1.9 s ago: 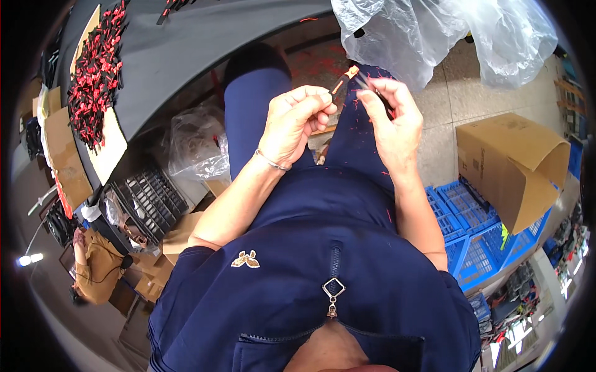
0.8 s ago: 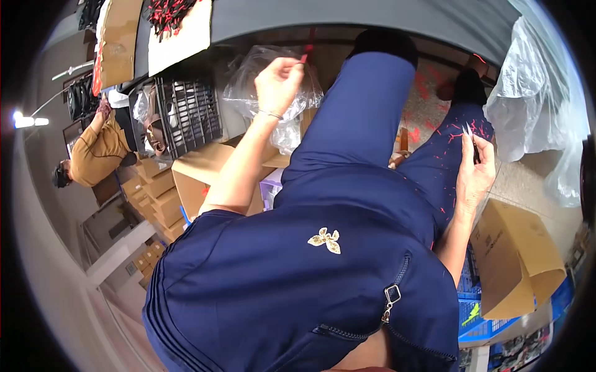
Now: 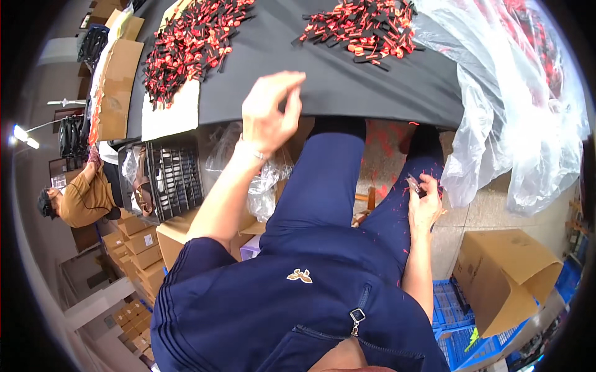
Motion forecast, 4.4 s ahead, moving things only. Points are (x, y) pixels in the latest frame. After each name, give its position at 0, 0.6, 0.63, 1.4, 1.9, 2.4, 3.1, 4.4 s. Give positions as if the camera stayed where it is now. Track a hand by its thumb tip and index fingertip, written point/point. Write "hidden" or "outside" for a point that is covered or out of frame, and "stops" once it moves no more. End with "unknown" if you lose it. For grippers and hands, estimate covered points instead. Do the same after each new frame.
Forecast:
metal thread snips: (416, 187) (416, 185) (416, 185) (428, 202) (424, 201) (425, 200) (427, 202) (425, 191)
black and red zipper pull: (302, 39) (287, 26) (288, 27) (407, 167) (411, 185) (411, 188) (413, 193) (411, 193)
left hand: (293, 88)/(301, 76) (283, 38)/(278, 37) (282, 39)/(278, 38) (389, 176)/(394, 170) (393, 187)/(397, 184) (397, 189)/(400, 186) (403, 190)/(405, 190) (396, 196)/(401, 194)
right hand: (414, 188)/(424, 176) (416, 187)/(423, 178) (416, 186)/(423, 178) (415, 195)/(430, 189) (414, 200)/(430, 197) (413, 199)/(430, 197) (415, 202)/(426, 196) (416, 191)/(425, 183)

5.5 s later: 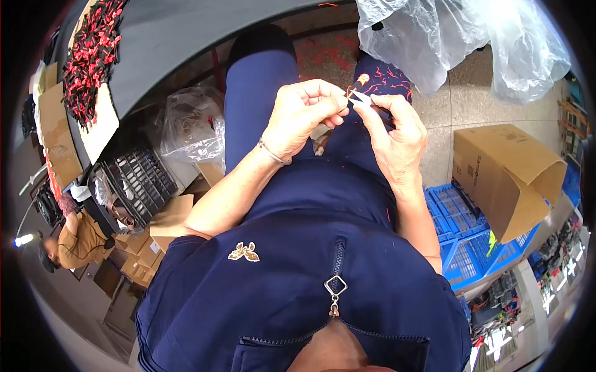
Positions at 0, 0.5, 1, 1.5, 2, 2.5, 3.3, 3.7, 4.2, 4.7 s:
metal thread snips: (370, 103) (365, 107) (364, 105) (376, 96) (392, 89) (388, 82) (381, 84) (384, 89) (359, 87) (383, 79)
black and red zipper pull: (355, 87) (355, 91) (355, 93) (348, 95) (189, 112) hidden hidden hidden hidden hidden
black and red zipper pull: hidden hidden hidden hidden hidden hidden outside outside (343, 65) (357, 83)
left hand: (341, 100)/(344, 99) (334, 105)/(341, 101) (336, 104)/(341, 100) (329, 102)/(333, 98) (193, 124)/(191, 119) (191, 107)/(190, 97) outside outside (320, 83)/(326, 77) (337, 100)/(339, 91)
right hand: (362, 108)/(375, 102) (359, 106)/(372, 104) (356, 107)/(371, 102) (354, 101)/(373, 78) (380, 85)/(383, 82) (378, 79)/(386, 75) (381, 84)/(388, 78) (372, 86)/(384, 77) (345, 93)/(367, 79) (365, 81)/(375, 72)

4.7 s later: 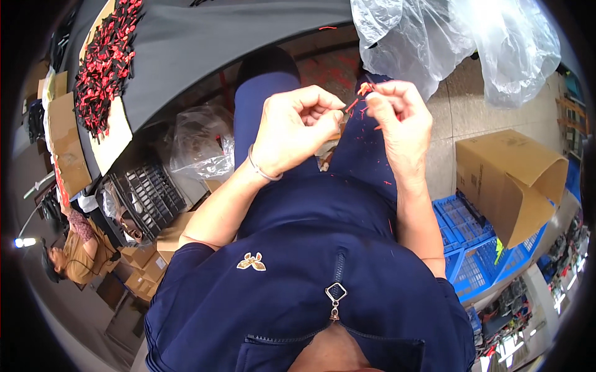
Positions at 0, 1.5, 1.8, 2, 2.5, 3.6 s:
metal thread snips: (380, 95) (369, 120) (371, 113) (386, 103) (380, 100) (373, 98)
black and red zipper pull: (357, 100) (358, 107) (351, 106) (287, 93) (215, 156) hidden
left hand: (339, 116)/(341, 108) (340, 112)/(344, 112) (336, 112)/(340, 112) (271, 106)/(275, 104) (208, 155)/(206, 151) unknown
right hand: (363, 97)/(373, 88) (361, 122)/(377, 119) (360, 114)/(369, 114) (374, 100)/(380, 100) (370, 97)/(381, 95) (364, 98)/(377, 97)

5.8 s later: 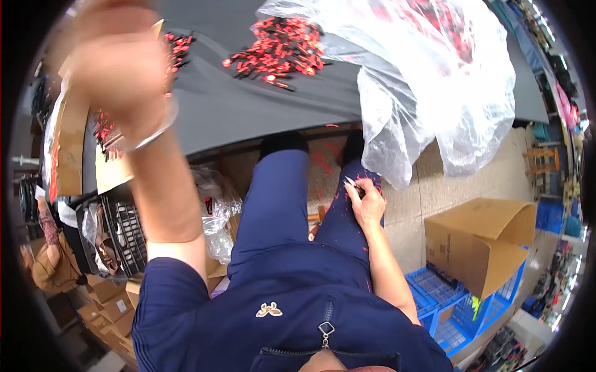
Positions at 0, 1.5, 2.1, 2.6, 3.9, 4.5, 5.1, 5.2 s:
metal thread snips: (356, 187) (351, 188) (348, 187) (342, 166) (350, 211) (343, 183) (322, 168) (320, 168)
right hand: (347, 188)/(358, 185) (343, 188)/(349, 176) (340, 184)/(344, 176) (337, 169)/(338, 155) (348, 208)/(350, 201) (346, 184)/(348, 179) (322, 169)/(325, 163) (321, 168)/(324, 162)

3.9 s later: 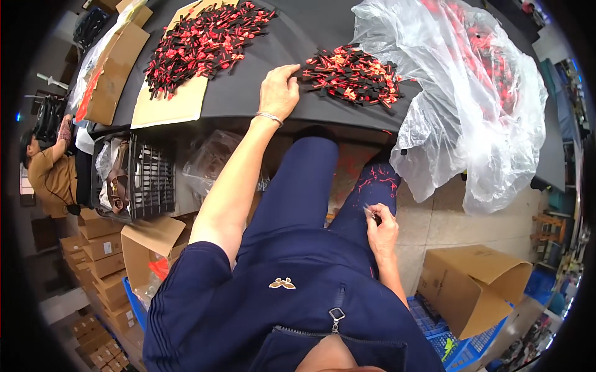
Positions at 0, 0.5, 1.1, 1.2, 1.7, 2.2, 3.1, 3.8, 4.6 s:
metal thread snips: (372, 215) (374, 187) (358, 168) (357, 168) (360, 169) (371, 187) (372, 190) (379, 193) (379, 196)
black and red zipper pull: hidden (311, 70) (306, 71) (305, 71) (299, 66) (332, 124) (358, 184) (360, 184) (362, 189)
left hand: (293, 76)/(295, 63) (300, 73)/(300, 70) (296, 71)/(295, 71) (294, 70)/(294, 69) (288, 65)/(287, 66) (310, 125)/(318, 126) (347, 179)/(352, 183) (351, 181)/(352, 186) (349, 184)/(351, 190)
right hand: (372, 212)/(375, 206) (376, 190)/(379, 185) (358, 170)/(362, 165) (357, 169)/(361, 164) (361, 170)/(364, 166) (360, 187)/(373, 178) (366, 191)/(378, 186) (369, 193)/(383, 189) (378, 196)/(376, 190)

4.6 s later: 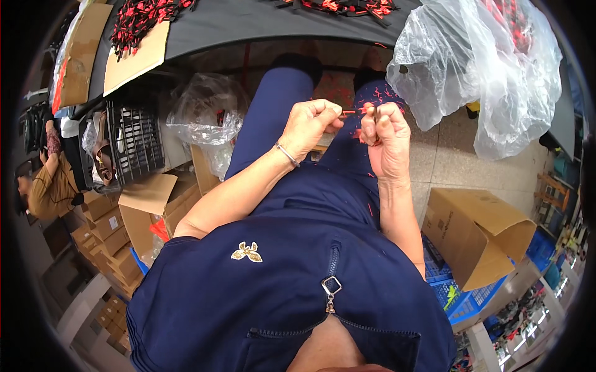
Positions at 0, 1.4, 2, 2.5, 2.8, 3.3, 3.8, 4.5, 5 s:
metal thread snips: (374, 119) (377, 107) (379, 107) (364, 118) (366, 115) (369, 111) (360, 112) (371, 99) (367, 84)
black and red zipper pull: (354, 112) (360, 107) (358, 111) (356, 103) (342, 98) hidden hidden hidden hidden
black and red zipper pull: hidden hidden hidden hidden hidden hidden hidden outside (350, 50)
left hand: (338, 107)/(341, 114) (347, 108)/(346, 108) (345, 114)/(349, 116) (339, 110)/(346, 109) (321, 105)/(326, 105) (208, 125)/(200, 120) (302, 8)/outside (285, 1)/(289, 2) (331, 62)/(337, 60)
right hand: (373, 118)/(371, 111) (374, 106)/(370, 106) (362, 103)/(371, 95) (356, 117)/(367, 115) (360, 116)/(367, 114) (362, 111)/(367, 107) (353, 112)/(360, 110) (367, 100)/(370, 98) (354, 87)/(368, 78)

